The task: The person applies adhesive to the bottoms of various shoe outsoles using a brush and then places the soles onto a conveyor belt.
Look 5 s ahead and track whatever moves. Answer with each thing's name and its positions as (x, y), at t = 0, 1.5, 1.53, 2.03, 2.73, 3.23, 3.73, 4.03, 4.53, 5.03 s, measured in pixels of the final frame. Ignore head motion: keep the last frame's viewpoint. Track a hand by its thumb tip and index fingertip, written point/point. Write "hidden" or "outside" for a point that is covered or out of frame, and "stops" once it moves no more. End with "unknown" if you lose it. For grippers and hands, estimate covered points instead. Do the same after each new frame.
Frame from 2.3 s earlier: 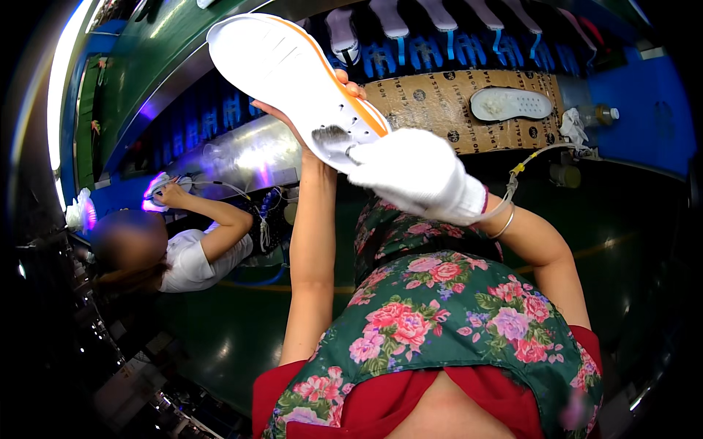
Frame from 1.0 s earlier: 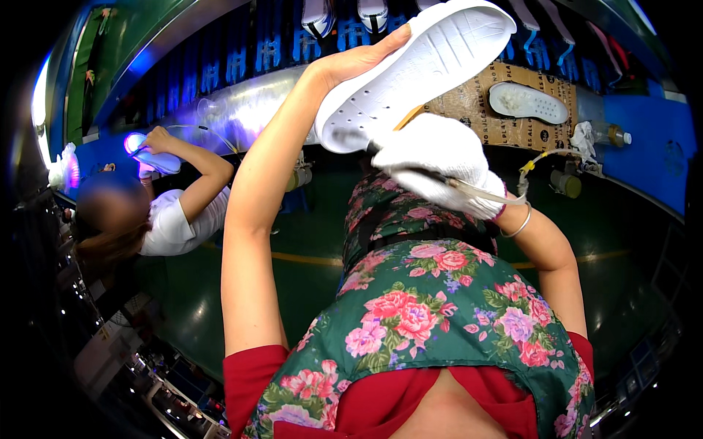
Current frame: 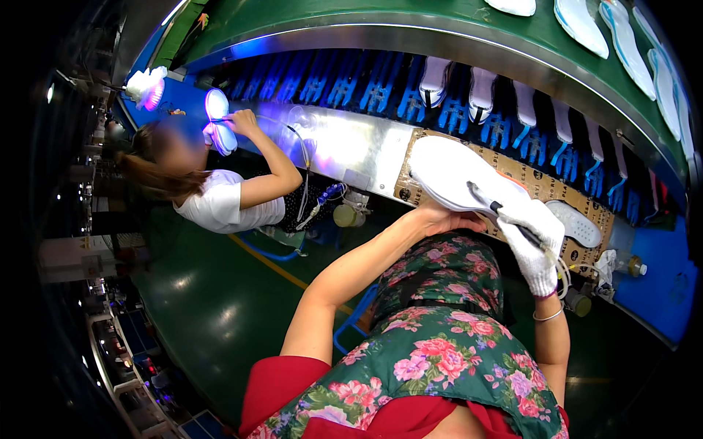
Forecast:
white shoe sole with orange trim: (467, 181) (485, 173) (485, 174) (485, 167) (481, 143) (485, 135) (495, 147) (508, 153) (524, 165) (501, 152)
glue brush with feed tube: (514, 222) (501, 205) (505, 206) (508, 198) (493, 216) (485, 239) (473, 255) (484, 236) (476, 247) (489, 234)
left hand: (473, 187)/(492, 195) (451, 185)/(486, 175) (450, 184)/(487, 175) (442, 163)/(491, 157) (423, 140)/(496, 139) (423, 125)/(510, 138) (437, 107)/(521, 144) (457, 98)/(525, 142) (474, 104)/(547, 152) (456, 104)/(525, 138)
right hand: (506, 224)/(507, 217) (497, 206)/(505, 191) (500, 206)/(508, 191) (503, 207)/(508, 194) (487, 225)/(490, 212) (476, 248)/(478, 236) (467, 251)/(463, 243) (477, 242)/(476, 230) (466, 257)/(462, 245) (472, 247)/(474, 236)

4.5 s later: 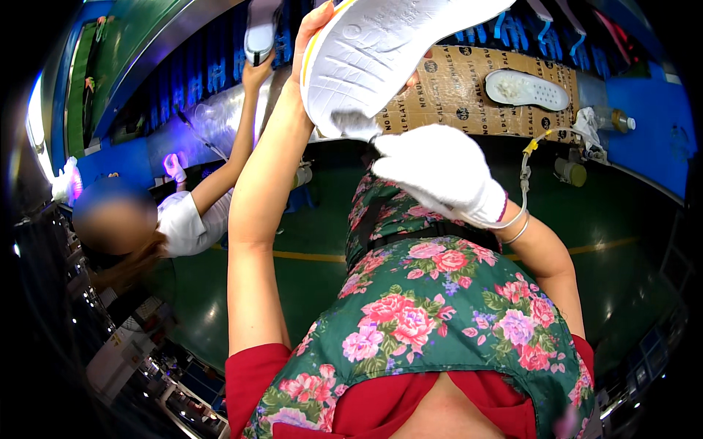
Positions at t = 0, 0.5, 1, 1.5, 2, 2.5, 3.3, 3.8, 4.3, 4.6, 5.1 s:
white shoe sole with orange trim: (390, 33) (368, 35) (384, 83) (321, 49) (310, 87) outside outside stops
glue brush with feed tube: (401, 157) (411, 135) (448, 34) (400, 164) (421, 85) (443, 103) (485, 89) (472, 72) (465, 64) (461, 60) (455, 54)
left hand: (296, 5)/(434, 10) (290, 17)/(406, 10) (333, 76)/(404, 63) (275, 69)/(343, 30) (263, 116)/(334, 65) (173, 1)/outside outside (114, 41)/(109, 47) (120, 46)/(117, 52) (123, 44)/(120, 51) (145, 25)/(146, 35)
right hand: (399, 172)/(378, 163) (397, 159)/(393, 146) (442, 51)/(432, 35) (393, 174)/(387, 165) (425, 95)/(421, 80) (444, 105)/(443, 92) (493, 87)/(493, 76) (473, 57)/(471, 51) (444, 31)/(444, 29) (442, 35)/(442, 34) (454, 45)/(449, 40)

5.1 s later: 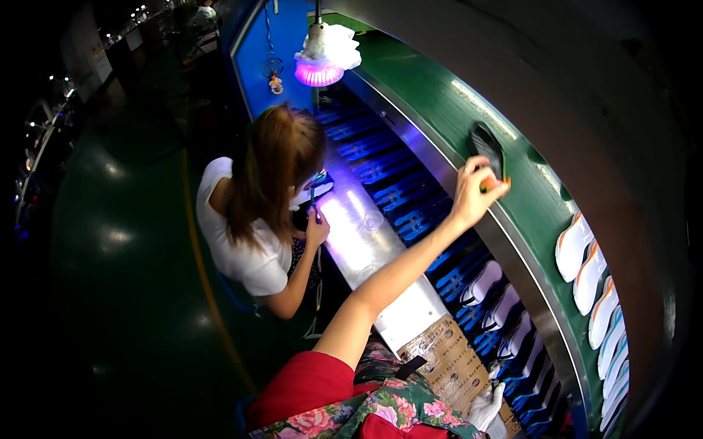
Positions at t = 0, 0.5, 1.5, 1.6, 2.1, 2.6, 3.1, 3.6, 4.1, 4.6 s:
glue brush with feed tube: (493, 390) (504, 404) (534, 436) (530, 437) (523, 430) outside (504, 434) outside (487, 438) outside
black shoe sole with orange and green trim: (488, 154) (479, 324) (490, 423) (487, 421) (483, 420) (476, 411) (476, 402) (491, 392) (497, 383) (503, 375)
left hand: (501, 186)/(489, 185) (472, 320)/(483, 326) (489, 394)/(509, 423) (485, 390)/(511, 413) (492, 404)/(494, 410) (480, 398)/(486, 402) (481, 382)/(492, 392) (488, 371)/(500, 401) (493, 363)/(509, 390) (489, 351)/(515, 386)
right hand: (499, 386)/(499, 381) (516, 400)/(513, 391) (530, 436)/(537, 433) (525, 437)/(534, 434) (507, 435)/(523, 427) outside/(505, 436) outside/(502, 434) outside/(483, 437) outside/(488, 438) outside

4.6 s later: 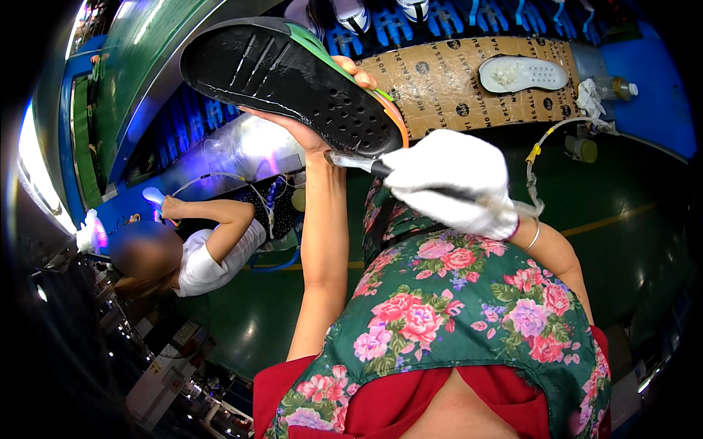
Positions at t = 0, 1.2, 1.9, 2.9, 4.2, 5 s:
glue brush with feed tube: (406, 178) (411, 167) (408, 192) (460, 128) (423, 75) (458, 76)
black shoe sole with orange and green trim: (297, 86) (353, 78) (423, 109) (405, 113) (392, 99) (404, 99)
left hand: (239, 117)/(338, 60) (244, 62)/(354, 18) (416, 53)/(431, 81) (377, 66)/(442, 96) (346, 108)/(407, 75) (364, 105)/(416, 84)
right hand: (410, 190)/(394, 175) (409, 189)/(398, 174) (407, 203)/(392, 191) (449, 135)/(446, 115) (431, 106)/(418, 77) (454, 102)/(451, 65)

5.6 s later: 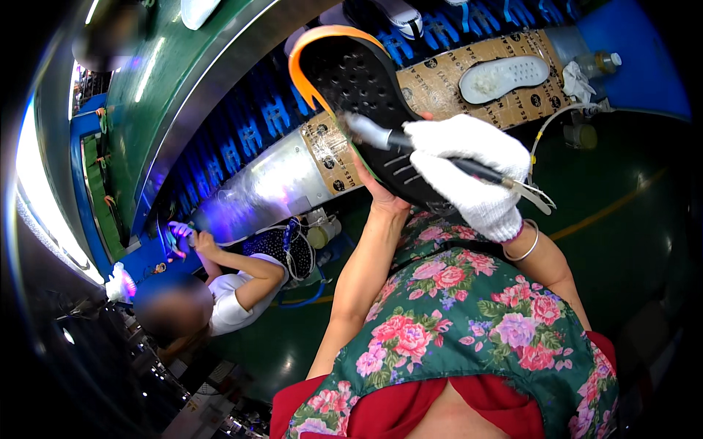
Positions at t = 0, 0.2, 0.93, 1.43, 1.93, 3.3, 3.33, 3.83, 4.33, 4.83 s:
glue brush with feed tube: (428, 151) (407, 176) (420, 201) (420, 214) (428, 189) (414, 173) (415, 171) (461, 72) (414, 197) (472, 153)
black shoe sole with orange and green trim: (379, 123) (364, 109) (326, 111) (339, 101) (357, 96) (340, 98) (343, 96) (388, 130) (343, 105) (332, 113)
left hand: (331, 154)/(398, 104) (324, 147)/(407, 100) (293, 141)/(351, 82) (285, 132)/(363, 83) (305, 103)/(380, 67) (278, 96)/(379, 59) (280, 92)/(378, 59) (333, 127)/(400, 112) (297, 126)/(358, 97) (323, 171)/(318, 98)
right hand: (424, 162)/(420, 144) (418, 182)/(407, 164) (420, 207)/(412, 194) (415, 227)/(404, 219) (425, 201)/(418, 193) (402, 203)/(394, 189) (402, 197)/(395, 183) (441, 79)/(434, 64) (411, 208)/(400, 197) (485, 156)/(482, 142)

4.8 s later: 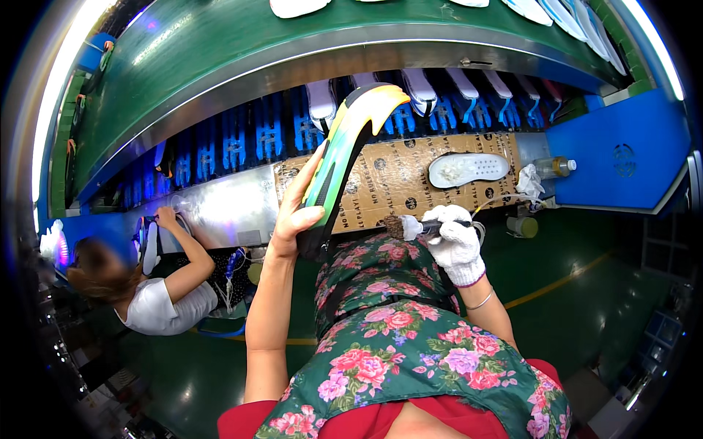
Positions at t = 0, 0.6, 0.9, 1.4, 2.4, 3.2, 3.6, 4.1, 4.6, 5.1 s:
glue brush with feed tube: (434, 227) (427, 224) (448, 189) (404, 125) (397, 194) (390, 164) (408, 159) (413, 148) (415, 157) (416, 166)
black shoe sole with orange and green trim: (343, 165) (334, 169) (341, 176) (373, 189) (290, 180) (93, 134) stops
left hand: (318, 211)/(320, 145) (313, 220)/(316, 151) (334, 219)/(326, 156) (368, 214)/(359, 159) (251, 201)/(295, 162) (95, 147)/(116, 118) (118, 114)/(89, 134) (105, 149)/(99, 159) (100, 172)/(98, 182) (80, 168)/(81, 174)
right hand: (444, 231)/(444, 220) (438, 225)/(434, 213) (468, 196)/(462, 179) (433, 137)/(423, 114) (405, 199)/(403, 183) (399, 157)/(398, 152) (414, 152)/(412, 147) (407, 136)/(409, 133) (373, 117)/(377, 117) (405, 139)/(405, 139)

